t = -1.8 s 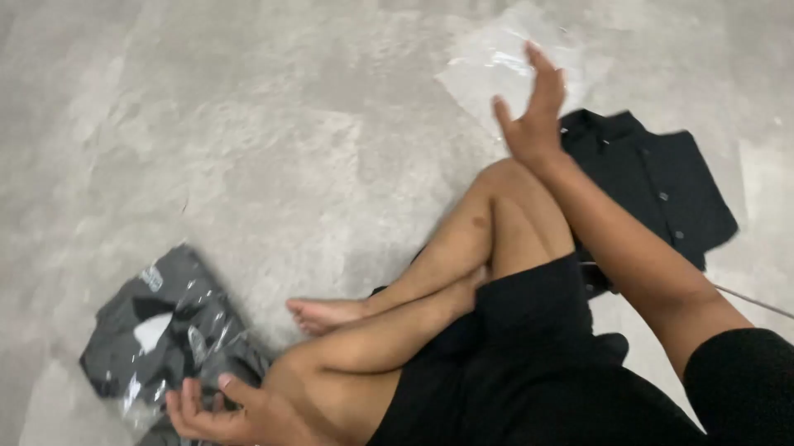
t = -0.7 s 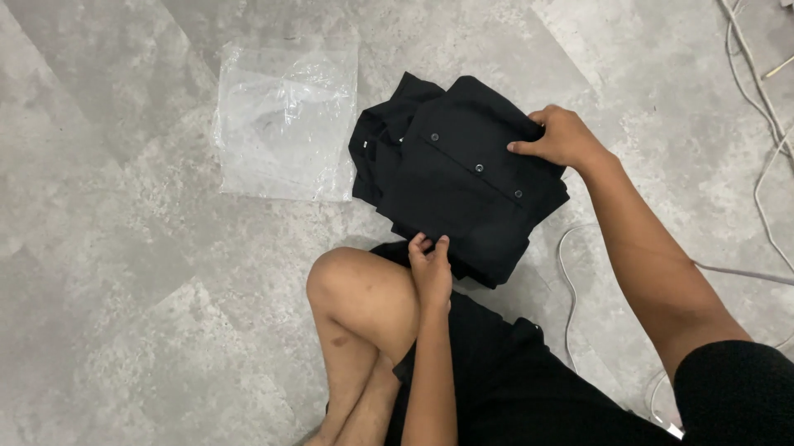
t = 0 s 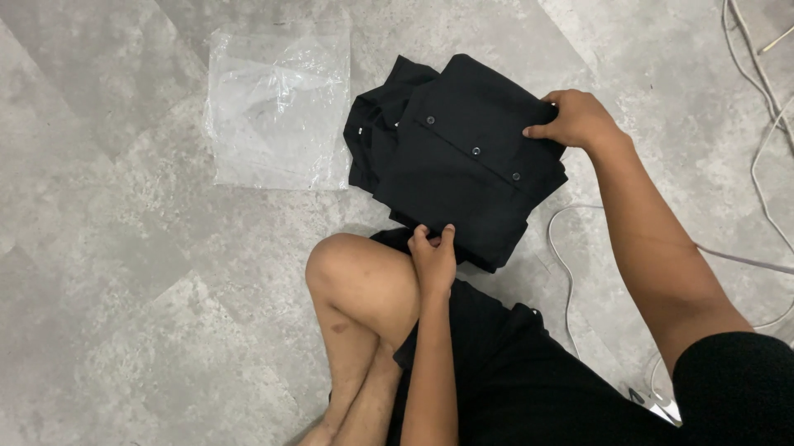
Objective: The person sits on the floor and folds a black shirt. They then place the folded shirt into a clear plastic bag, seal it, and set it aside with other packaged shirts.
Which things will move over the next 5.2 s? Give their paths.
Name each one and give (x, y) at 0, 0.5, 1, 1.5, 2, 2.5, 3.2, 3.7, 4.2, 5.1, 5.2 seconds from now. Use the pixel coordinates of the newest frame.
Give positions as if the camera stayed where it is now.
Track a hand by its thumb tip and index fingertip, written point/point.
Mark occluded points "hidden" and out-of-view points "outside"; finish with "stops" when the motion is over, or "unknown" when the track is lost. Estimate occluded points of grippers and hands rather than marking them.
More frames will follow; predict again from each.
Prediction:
folded black button-up shirt: (469, 156) (469, 159) (463, 162) (458, 166) (469, 173) (477, 178) (449, 187) (484, 193) (480, 198) (247, 362) (273, 347)
left hand: (451, 227)/(429, 228) (453, 228)/(429, 229) (452, 226)/(429, 230) (452, 227)/(426, 229) (433, 222)/(420, 212) (442, 224)/(419, 219) (420, 238)/(426, 213) (509, 267)/(476, 216) (422, 232)/(444, 215) (252, 399)/(258, 405) (281, 392)/(283, 398)
right hand: (525, 138)/(543, 111) (531, 131)/(546, 125) (508, 147)/(525, 142) (473, 155)/(496, 132) (520, 151)/(504, 122) (526, 143)/(513, 120) (524, 148)/(494, 100) (524, 170)/(530, 140) (548, 149)/(526, 126) (253, 328)/(247, 299) (280, 315)/(278, 289)

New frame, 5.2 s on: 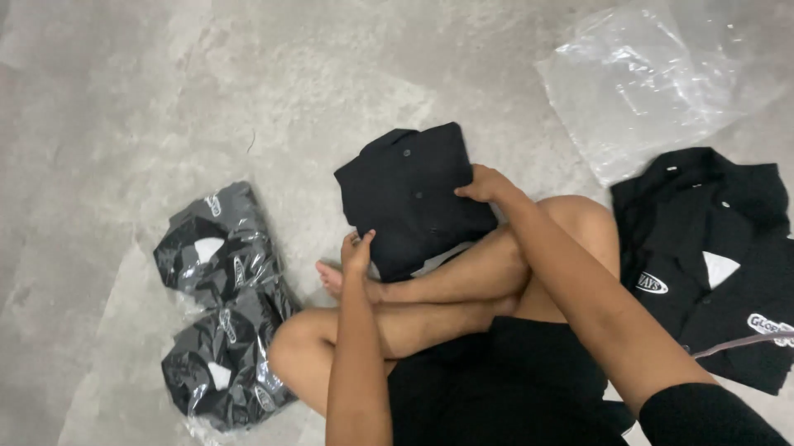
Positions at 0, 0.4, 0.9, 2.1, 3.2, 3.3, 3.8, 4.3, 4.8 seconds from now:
folded black button-up shirt: (414, 201) (412, 180) (394, 190) (406, 183) (413, 182) (413, 179) (409, 185) stops
left hand: (372, 229)/(357, 232) (385, 211)/(343, 205) (372, 233)/(366, 223) (352, 220)/(357, 222) (356, 189)/(355, 190) (352, 188)/(356, 193) (374, 184)/(348, 168) (376, 208)/(340, 195) (361, 226)/(343, 227)
right hand: (450, 191)/(460, 173) (437, 172)/(446, 153) (337, 255)/(339, 219) (442, 154)/(446, 144) (453, 138)/(457, 144) (457, 135)/(459, 136) (422, 140)/(424, 112) (441, 161)/(455, 127) (513, 122)/(526, 103)

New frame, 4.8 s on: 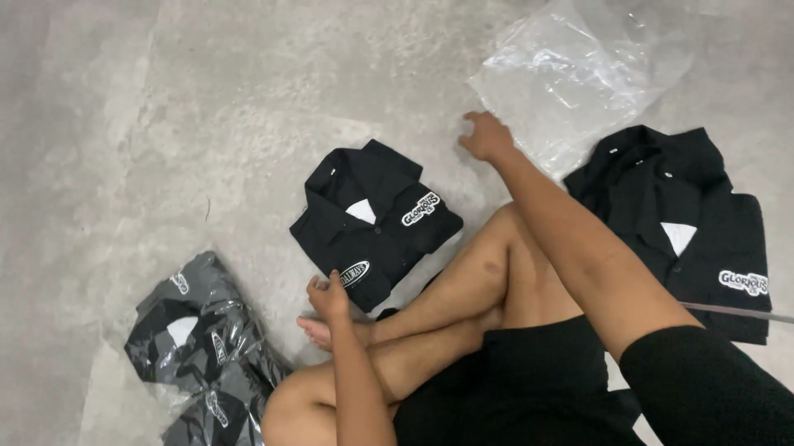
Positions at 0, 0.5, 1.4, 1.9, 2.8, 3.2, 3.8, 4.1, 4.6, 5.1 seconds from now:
clear plastic bag: (568, 87) (568, 87) (555, 85) (699, 35) (500, 109) (447, 129) (418, 190) (367, 206) (386, 212) (346, 237)
stack of clear plastic bags: (568, 87) (568, 87) (568, 87) (568, 87) (568, 87) (568, 87) (490, 55) (603, 45) (615, 58) (615, 58)
left hand: (334, 272)/(317, 277) (340, 276)/(320, 277) (360, 272)/(347, 265) (367, 274)/(354, 264) (458, 174)/(453, 166) (459, 153)/(424, 160) (390, 218)/(391, 213) (340, 244)/(336, 236) (359, 237)/(355, 230) (321, 281)/(302, 262)
right hand: (457, 141)/(465, 120) (574, 133)/(593, 108) (622, 104)/(625, 102) (781, 24)/(784, 21) (526, 140)/(523, 121) (476, 166)/(466, 152) (490, 112)/(487, 93) (567, 91)/(578, 74) (527, 105)/(528, 89) (322, 211)/(313, 198)

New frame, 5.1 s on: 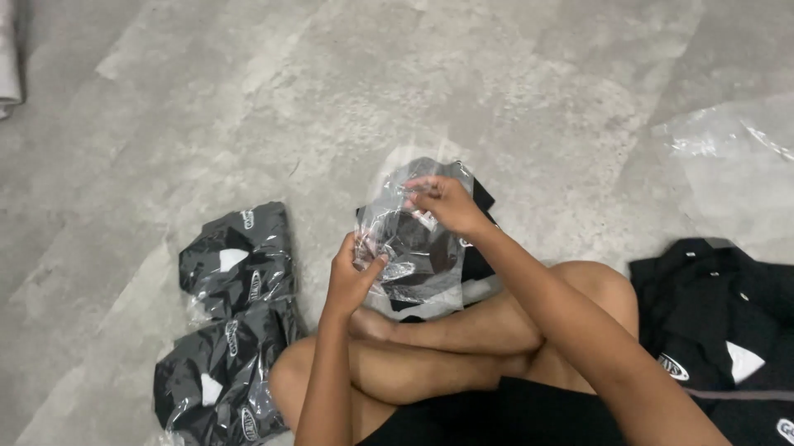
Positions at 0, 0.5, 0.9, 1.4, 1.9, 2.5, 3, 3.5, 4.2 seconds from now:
folded black button-up shirt: (428, 233) (428, 233) (428, 233) (428, 233) (428, 233) (441, 221) (508, 226) (508, 221) (508, 228)
clear plastic bag: (413, 233) (253, 169) (358, 187) (386, 227) (366, 232) (365, 232) (357, 214) (355, 214) (362, 214)
left hand: (384, 256)/(373, 235) (301, 266)/(350, 255) (283, 232)/(302, 234) (348, 240)/(327, 223) (377, 256)/(357, 240) (377, 263)/(353, 242) (378, 258)/(354, 249) (413, 267)/(402, 245) (472, 276)/(454, 272)
right hand: (412, 196)/(406, 184) (223, 134)/(216, 125) (391, 182)/(386, 175) (435, 216)/(434, 212) (458, 242)/(459, 219) (458, 252)/(454, 224) (493, 250)/(507, 231) (472, 194)/(472, 159) (485, 206)/(482, 188)

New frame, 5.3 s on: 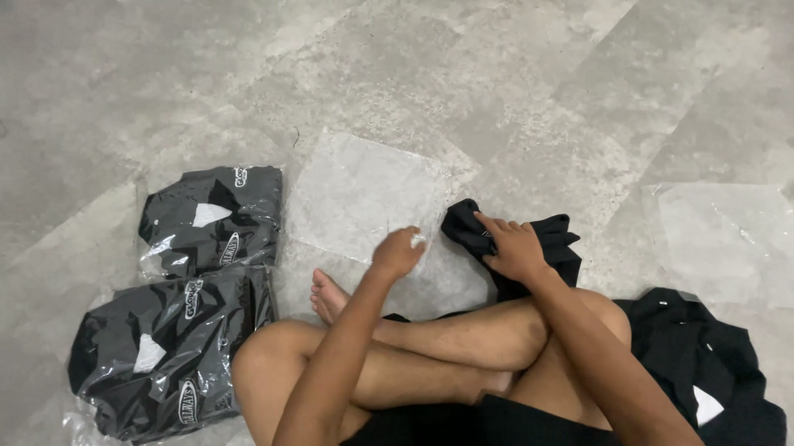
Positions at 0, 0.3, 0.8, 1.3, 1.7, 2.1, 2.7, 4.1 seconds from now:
folded black button-up shirt: (519, 248) (527, 248) (529, 247) (527, 244) (528, 241) (530, 246) (521, 240) (540, 238)
clear plastic bag: (366, 201) (370, 215) (378, 225) (369, 167) (418, 155) (473, 129) (342, 181) (380, 206)
left hand: (423, 244)/(421, 235) (372, 249)/(365, 227) (323, 246)/(297, 237) (335, 188)/(341, 191) (387, 204)/(391, 209) (412, 183)/(416, 195) (316, 228)/(322, 227) (374, 246)/(368, 215)
right hand: (484, 260)/(478, 215) (490, 255)/(489, 210) (494, 250)/(495, 205) (491, 249)/(492, 204) (489, 250)/(491, 205) (490, 247)/(496, 208) (491, 246)/(496, 203) (516, 233)/(530, 194)

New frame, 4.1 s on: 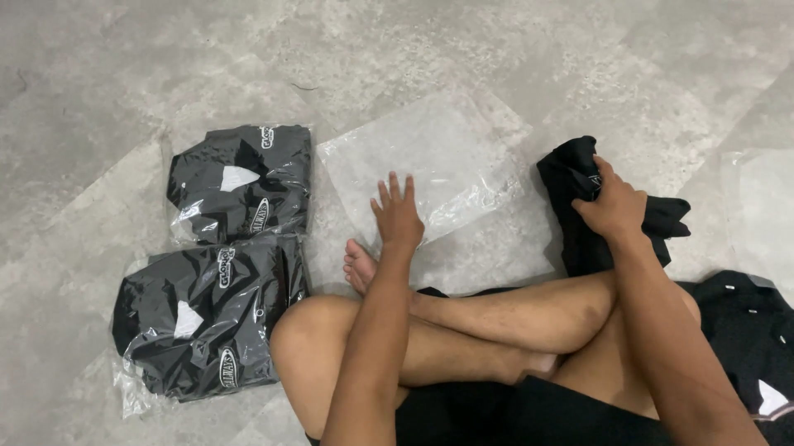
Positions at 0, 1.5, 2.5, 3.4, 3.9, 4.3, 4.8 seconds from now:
folded black button-up shirt: (604, 213) (599, 214) (554, 215) (526, 203) (511, 197) (496, 193) (463, 196)
clear plastic bag: (419, 171) (408, 176) (443, 156) (450, 150) (458, 141) (459, 159) (443, 150)
left hand: (413, 216)/(407, 182) (472, 247)/(461, 222) (496, 215)/(505, 205) (507, 223)/(524, 213) (511, 230)/(528, 219) (451, 208)/(438, 198) (417, 197)/(406, 201)
right hand: (573, 206)/(593, 161) (568, 207)/(581, 164) (525, 220)/(521, 178) (505, 205)/(505, 163) (486, 203)/(510, 147) (492, 210)/(502, 173) (524, 204)/(533, 200)

